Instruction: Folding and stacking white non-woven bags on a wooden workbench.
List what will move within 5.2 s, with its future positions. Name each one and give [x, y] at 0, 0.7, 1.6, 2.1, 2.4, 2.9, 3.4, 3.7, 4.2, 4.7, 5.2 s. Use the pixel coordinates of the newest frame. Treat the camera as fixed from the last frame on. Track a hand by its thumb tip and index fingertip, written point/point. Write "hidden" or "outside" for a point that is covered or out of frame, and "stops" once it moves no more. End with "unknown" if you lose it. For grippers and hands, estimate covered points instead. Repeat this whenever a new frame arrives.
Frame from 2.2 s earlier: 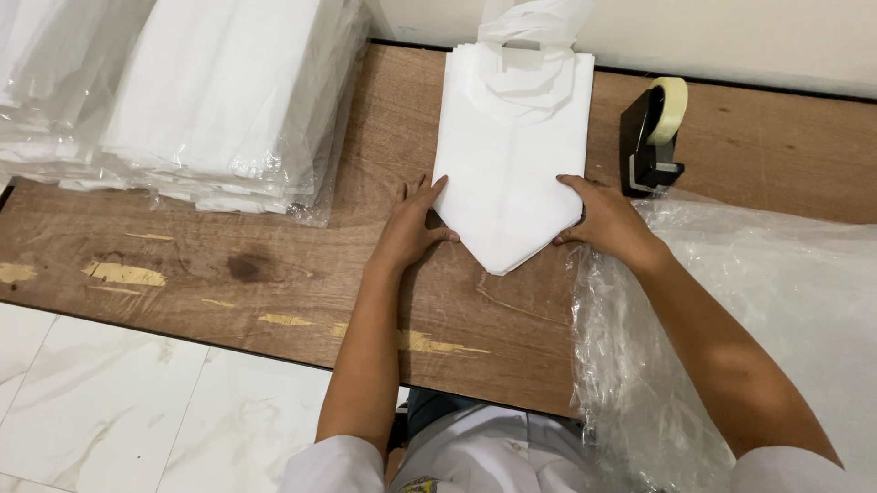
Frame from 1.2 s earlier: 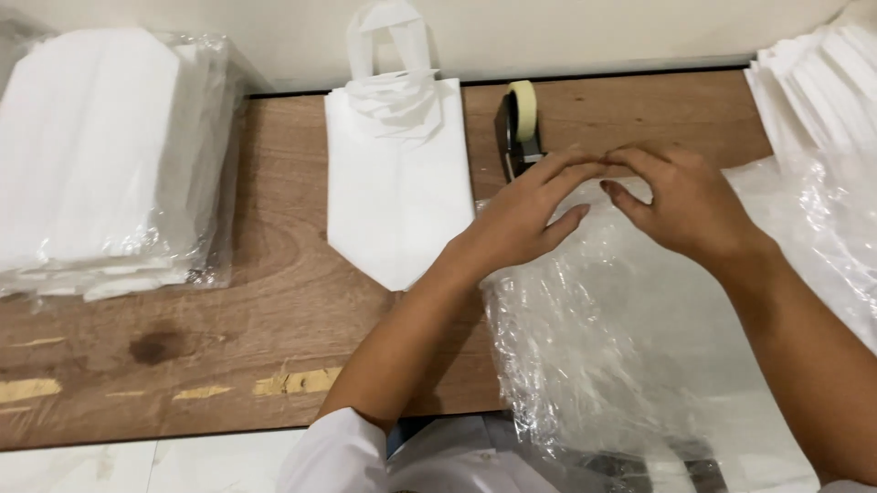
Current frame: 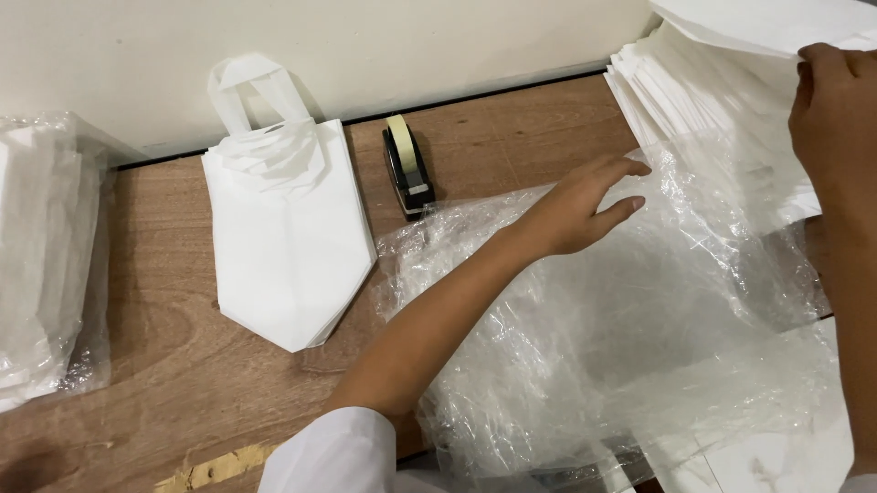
white non-woven bag: [781, 21] [584, 155] [398, 150] [259, 191] [279, 223] [282, 210] stops
left hand: [639, 200]/[648, 175] [557, 187]/[565, 92] [296, 225]/[274, 143] [181, 260]/[131, 205] [211, 272]/[180, 238] [222, 265]/[212, 248] [217, 263]/[208, 244] [216, 267]/[207, 245] [183, 264]/[178, 251] [296, 228]/[296, 211] [584, 194]/[599, 147]
right hand: [809, 64]/[808, 53] [671, 225]/[659, 200] [464, 179]/[480, 129] [310, 213]/[331, 162] [332, 252]/[336, 213] [331, 237]/[341, 212] [317, 246]/[335, 211] [322, 250]/[330, 210] [317, 244]/[321, 210] [392, 214]/[379, 188] [617, 163]/[615, 142]

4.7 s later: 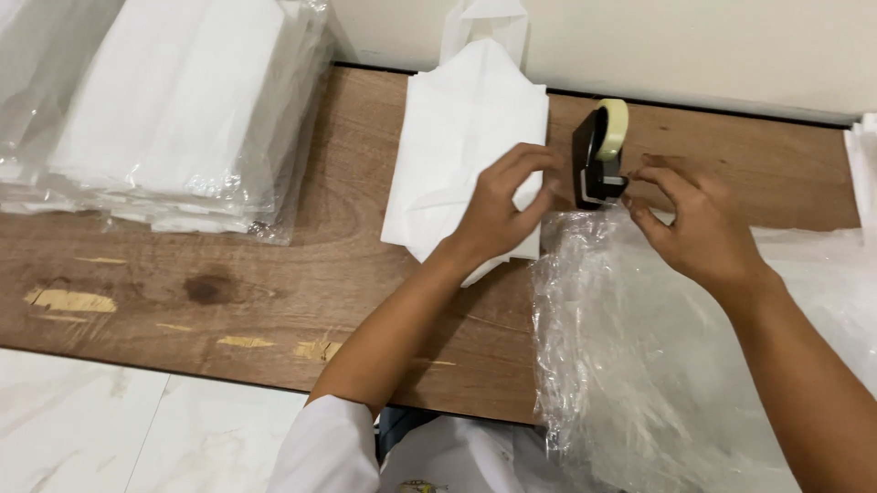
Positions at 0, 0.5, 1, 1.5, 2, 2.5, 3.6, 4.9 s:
white non-woven bag: outside outside outside outside outside outside [508, 119] [468, 146]
left hand: [554, 182]/[563, 166] outside outside outside outside [801, 246]/[849, 175] [422, 162]/[432, 121] [406, 194]/[408, 181]
right hand: [631, 202]/[628, 172] outside outside outside outside outside [556, 167]/[577, 112] [511, 191]/[511, 179]

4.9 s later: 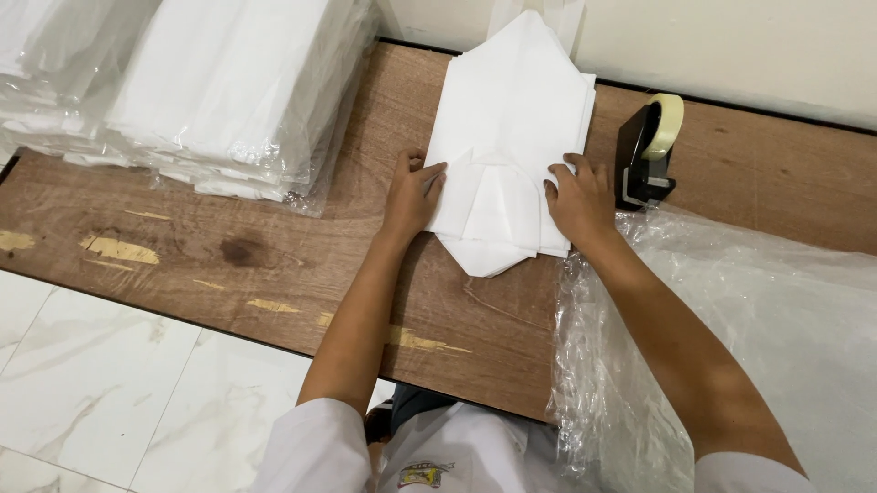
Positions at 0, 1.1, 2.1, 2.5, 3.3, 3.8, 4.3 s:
white non-woven bag: outside outside outside outside outside [722, 90] [515, 133]
left hand: [442, 178]/[445, 165] [807, 223]/[830, 205] outside outside [849, 223]/outside [564, 143]/[573, 24] [445, 177]/[433, 123]
right hand: [550, 184]/[552, 172] [804, 229]/[815, 213] outside outside outside [746, 131]/[849, 68] [544, 155]/[557, 125]

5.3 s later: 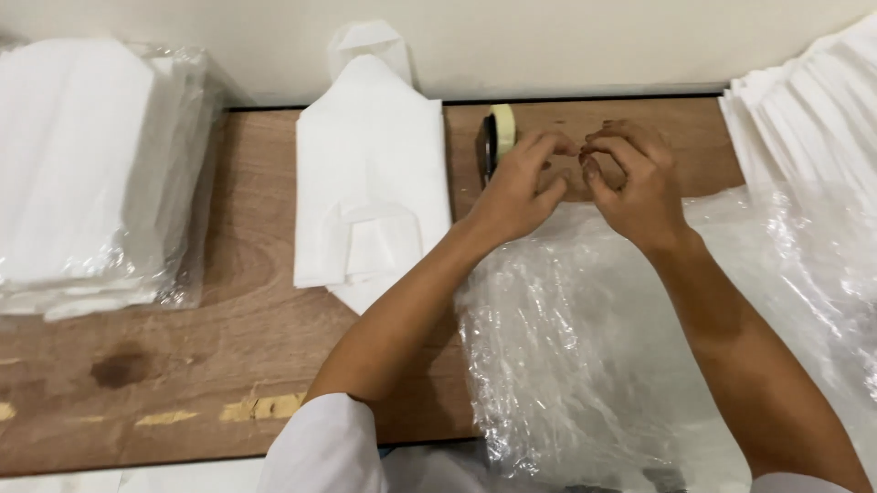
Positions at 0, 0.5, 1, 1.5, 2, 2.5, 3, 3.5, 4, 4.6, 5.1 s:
white non-woven bag: [852, 62] [852, 62] outside outside [763, 140] [394, 121] [362, 175] [370, 178] stops
left hand: [562, 175]/[576, 154] [824, 200]/[835, 182] outside outside/[875, 124] [698, 131]/[722, 23] [321, 187]/[269, 85] [319, 241]/[307, 222] [368, 207]/[369, 170] [766, 220]/[792, 195] outside outside
right hand: [588, 159]/[585, 149] outside outside outside/[867, 209] outside [447, 142]/[469, 77] [410, 203]/[414, 173] [445, 184]/[437, 158] [786, 197]/[771, 179] outside outside

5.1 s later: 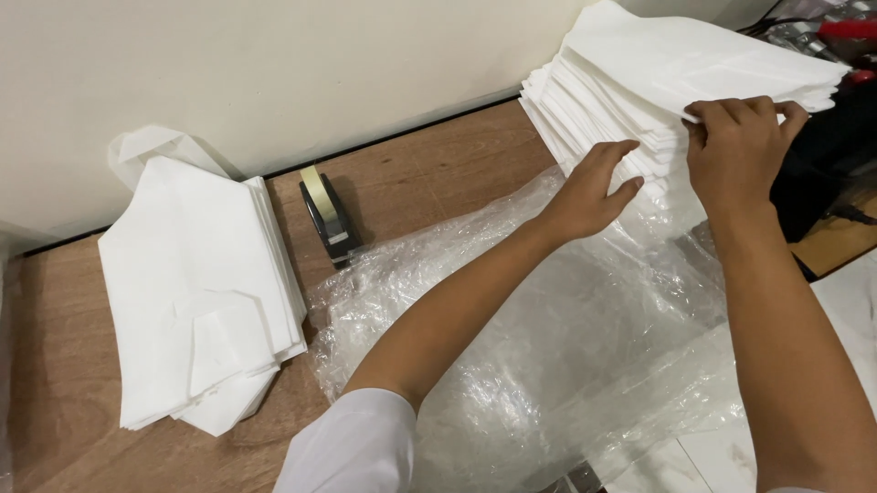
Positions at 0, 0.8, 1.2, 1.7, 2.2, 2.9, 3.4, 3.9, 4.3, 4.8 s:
white non-woven bag: [699, 66] [495, 185] [227, 200] [169, 269] [189, 278] stops
white non-woven bag: hidden [569, 78] [569, 78] [569, 78] [569, 78] [569, 78] [569, 78] [643, 93] [385, 235] [86, 300]
left hand: [639, 179]/[635, 145] [452, 195]/[452, 106] [154, 290]/[129, 208] [141, 364]/[108, 335] [117, 346]/[97, 335] [523, 196]/[531, 162] [623, 189]/[633, 160] [569, 147]/[572, 139] [446, 219]/[438, 137] [122, 315]/[76, 218]
right hand: [698, 118]/[694, 111] [626, 145]/[616, 131] [320, 222]/[311, 162] [241, 297]/[215, 254] [240, 267]/[225, 249] [551, 168]/[544, 150] [684, 127]/[688, 94] [631, 134]/[623, 132] [476, 237]/[487, 225] [272, 257]/[280, 180]

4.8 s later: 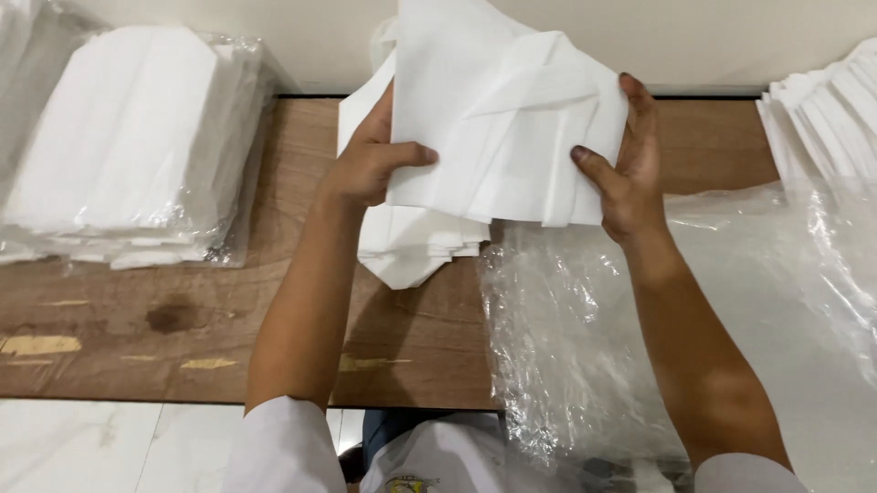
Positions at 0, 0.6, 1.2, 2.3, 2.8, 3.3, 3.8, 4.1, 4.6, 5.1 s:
white non-woven bag: [504, 116] [386, 147] [385, 141] [385, 140] [374, 136] [373, 136] [385, 129] [376, 104] [380, 114] [377, 124]
left hand: [432, 155]/[427, 64] [344, 203]/[321, 177] [350, 210]/[327, 176] [387, 221]/[367, 190] [388, 231]/[375, 199] [363, 176]/[358, 172] [361, 156]/[358, 143] [356, 129]/[356, 120] [380, 148]/[384, 138] [377, 232]/[393, 197]
right hand: [576, 151]/[624, 83] [444, 205]/[461, 177] [457, 201]/[481, 167] [451, 193]/[457, 174] [443, 198]/[468, 154] [457, 203]/[467, 210] [433, 221]/[452, 183] [427, 219]/[454, 159] [465, 255]/[452, 171] [458, 182]/[475, 162]

